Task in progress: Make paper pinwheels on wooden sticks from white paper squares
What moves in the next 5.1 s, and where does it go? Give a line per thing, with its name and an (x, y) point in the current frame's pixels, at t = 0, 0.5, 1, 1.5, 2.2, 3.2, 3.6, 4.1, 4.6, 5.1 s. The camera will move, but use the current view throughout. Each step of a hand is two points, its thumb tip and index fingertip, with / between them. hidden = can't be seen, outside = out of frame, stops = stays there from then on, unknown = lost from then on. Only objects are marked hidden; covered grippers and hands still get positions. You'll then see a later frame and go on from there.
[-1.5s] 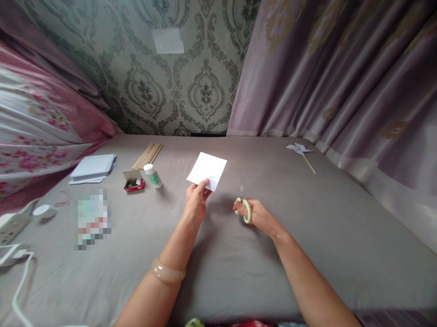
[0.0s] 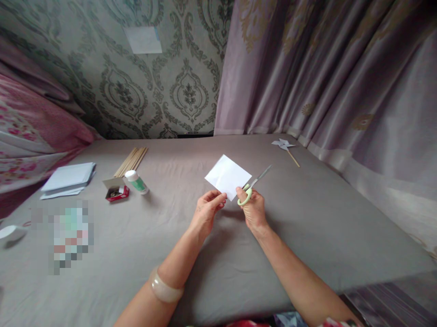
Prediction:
white paper square: (228, 176) (216, 173) (204, 169) (206, 171) (207, 171) (206, 170) (206, 170) (213, 172) stops
scissors with pale green handles: (251, 186) (244, 187) (222, 208) (221, 208) (222, 207) (222, 206) (222, 207) (224, 204) stops
left hand: (229, 194)/(224, 197) (220, 189)/(215, 194) (211, 185)/(205, 191) (213, 186)/(209, 192) (214, 187)/(210, 192) (213, 186)/(210, 191) (215, 187)/(212, 189) (219, 189)/(217, 189) stops
right hand: (237, 188)/(241, 195) (233, 188)/(239, 201) (210, 216)/(225, 226) (210, 216)/(226, 225) (211, 215)/(226, 225) (211, 214)/(227, 223) (211, 215)/(225, 223) (213, 212)/(227, 220) stops

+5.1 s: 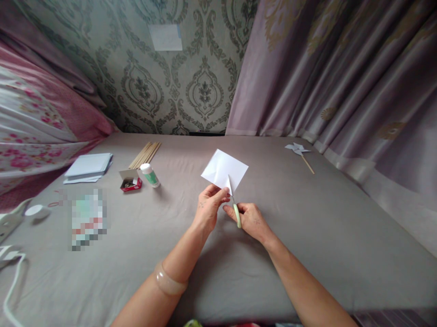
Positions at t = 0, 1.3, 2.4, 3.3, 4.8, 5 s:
white paper square: (225, 171) (225, 173) (235, 187) (239, 181) (224, 161) (224, 161)
scissors with pale green handles: (234, 203) (235, 204) (264, 190) (259, 190) (233, 200) (233, 200)
left hand: (230, 188)/(228, 188) (231, 189)/(229, 188) (223, 193)/(224, 192) (238, 194)/(233, 189) (227, 177)/(224, 178) (228, 178)/(225, 177)
right hand: (224, 209)/(238, 220) (223, 209)/(237, 221) (248, 191)/(252, 199) (246, 190)/(251, 198) (223, 204)/(234, 214) (221, 205)/(234, 214)

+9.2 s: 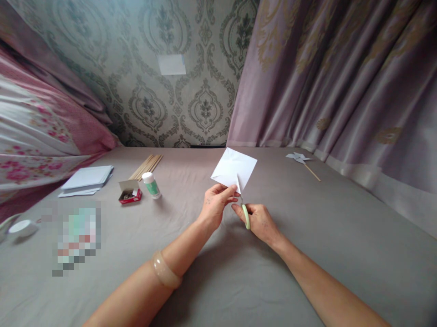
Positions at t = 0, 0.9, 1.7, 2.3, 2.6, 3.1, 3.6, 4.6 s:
white paper square: (234, 169) (231, 168) (229, 169) (234, 169) (234, 171) (234, 170) (232, 172) (222, 166)
scissors with pale green handles: (243, 203) (241, 209) (238, 212) (242, 206) (241, 206) (241, 205) (242, 204) (242, 209)
left hand: (240, 186)/(236, 188) (234, 182)/(231, 188) (232, 184)/(228, 182) (237, 187)/(232, 184) (236, 186)/(232, 183) (238, 187)/(232, 184) (237, 187)/(232, 188) (221, 179)/(215, 183)
right hand: (231, 208)/(245, 222) (228, 213)/(239, 225) (225, 218)/(239, 228) (229, 210)/(244, 223) stops

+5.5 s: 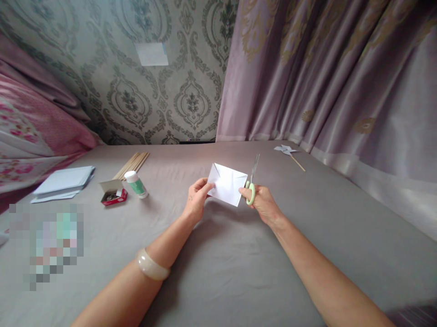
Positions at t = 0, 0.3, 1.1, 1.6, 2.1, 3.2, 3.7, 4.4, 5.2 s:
white paper square: (227, 184) (228, 179) (217, 164) (210, 161) (213, 163) (214, 163) (213, 162) (213, 162) (220, 166)
scissors with pale green handles: (251, 183) (253, 181) (246, 184) (229, 203) (229, 202) stops
left hand: (216, 185)/(215, 183) (218, 181)/(216, 181) (220, 181)/(215, 186) (217, 177)/(212, 181) (219, 178)/(215, 180) (220, 179)/(215, 183) (219, 178)/(216, 181) (220, 179)/(216, 181) (225, 183)/(222, 183)
right hand: (237, 190)/(248, 196) (238, 187)/(246, 193) (234, 186)/(243, 199) (217, 209)/(233, 219) (217, 209)/(234, 219) (217, 207)/(234, 218) stops

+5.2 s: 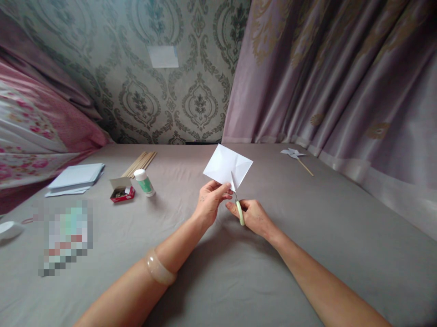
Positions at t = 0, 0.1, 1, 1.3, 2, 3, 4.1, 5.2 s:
white paper square: (228, 167) (228, 167) (226, 168) (226, 169) (225, 170) (222, 170) (224, 174) (224, 191)
scissors with pale green handles: (238, 201) (238, 201) (238, 200) (238, 200) (237, 201) (236, 202) (277, 199) (282, 204)
left hand: (233, 185)/(230, 185) (233, 185)/(229, 186) (233, 185)/(229, 185) (232, 185)/(229, 186) (231, 182)/(227, 185) (228, 181)/(224, 186) (221, 184)/(217, 185) (219, 186)/(216, 194)
right hand: (225, 206)/(239, 217) (225, 206)/(239, 217) (226, 205)/(241, 217) (226, 204)/(240, 218) (226, 206)/(242, 217) (225, 207)/(243, 218) (270, 205)/(284, 207) (281, 197)/(288, 207)

